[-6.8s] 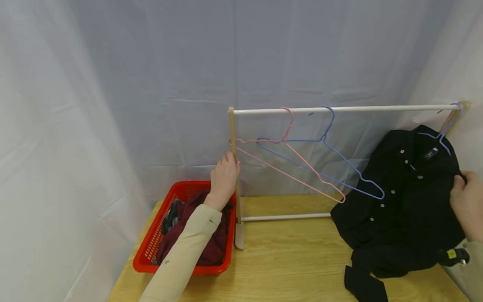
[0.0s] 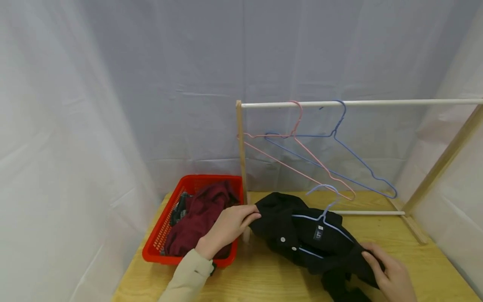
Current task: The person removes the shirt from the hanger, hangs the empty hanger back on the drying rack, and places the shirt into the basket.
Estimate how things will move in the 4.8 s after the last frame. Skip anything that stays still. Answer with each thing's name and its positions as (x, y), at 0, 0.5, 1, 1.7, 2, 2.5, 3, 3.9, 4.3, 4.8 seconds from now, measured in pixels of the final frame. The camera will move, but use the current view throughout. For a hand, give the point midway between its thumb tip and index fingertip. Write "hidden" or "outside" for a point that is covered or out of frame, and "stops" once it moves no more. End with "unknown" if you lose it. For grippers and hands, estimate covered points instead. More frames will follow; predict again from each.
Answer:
black button-up shirt: (311, 237) (295, 240) (295, 242) (294, 243) (294, 245) stops
light blue wire hanger: (317, 232) (296, 231) stops
left hand: (253, 215) (235, 212) (228, 223) (217, 232) (217, 237) (220, 236) (223, 236) (228, 231) (228, 231) (234, 230)
right hand: (350, 245) (338, 245) (346, 246) (351, 239) (352, 239) (353, 238) (353, 238) stops

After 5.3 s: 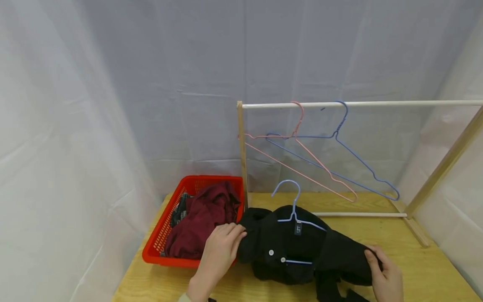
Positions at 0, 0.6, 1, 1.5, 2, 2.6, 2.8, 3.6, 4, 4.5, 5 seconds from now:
black button-up shirt: (300, 247) (301, 249) (301, 248) (299, 248) (299, 251) (299, 255) (299, 255) (295, 257) (296, 257) (293, 254) (297, 251)
light blue wire hanger: (294, 233) (291, 235) (293, 235) (289, 235) (286, 236) (276, 227) (277, 227) (286, 230) (286, 229) (277, 225) (289, 221)
left hand: (241, 230) (251, 227) (247, 226) (242, 228) (256, 228) (249, 218) (249, 217) (257, 218) (257, 217) (255, 214) (240, 219)
right hand: (354, 244) (351, 245) (358, 246) (354, 244) (351, 243) (369, 235) (368, 233) (348, 236) (351, 241) (354, 236) (360, 236)

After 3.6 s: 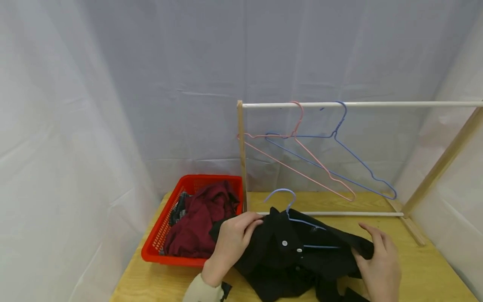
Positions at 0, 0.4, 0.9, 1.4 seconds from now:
light blue wire hanger: (285, 229) (285, 228) (276, 223) (288, 219)
left hand: (256, 217) (257, 216) (254, 213) (239, 218)
right hand: (346, 234) (349, 240) (352, 235) (358, 235)

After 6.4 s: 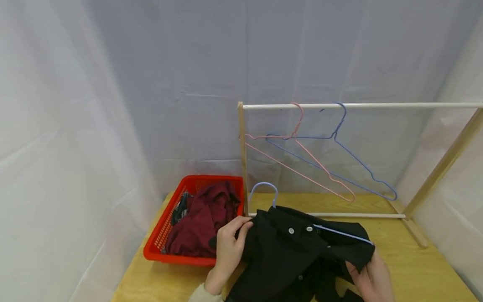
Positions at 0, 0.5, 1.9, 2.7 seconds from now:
black button-up shirt: (296, 256) (288, 252) (289, 254) (287, 249)
light blue wire hanger: (275, 227) (282, 222) (282, 229) (315, 220)
left hand: (247, 219) (253, 217) (252, 215) (233, 210)

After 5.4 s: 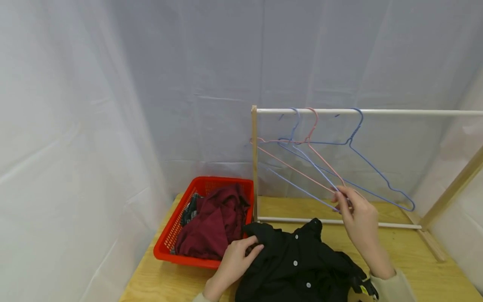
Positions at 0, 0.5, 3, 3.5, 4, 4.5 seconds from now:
black button-up shirt: (296, 265) (295, 264) (296, 269) (295, 269) (287, 261) (287, 248)
left hand: (254, 245) (256, 241) (266, 270) (267, 258) (283, 262) (278, 252)
right hand: (326, 190) (339, 204) (324, 256) (315, 246) (297, 250) (301, 241)

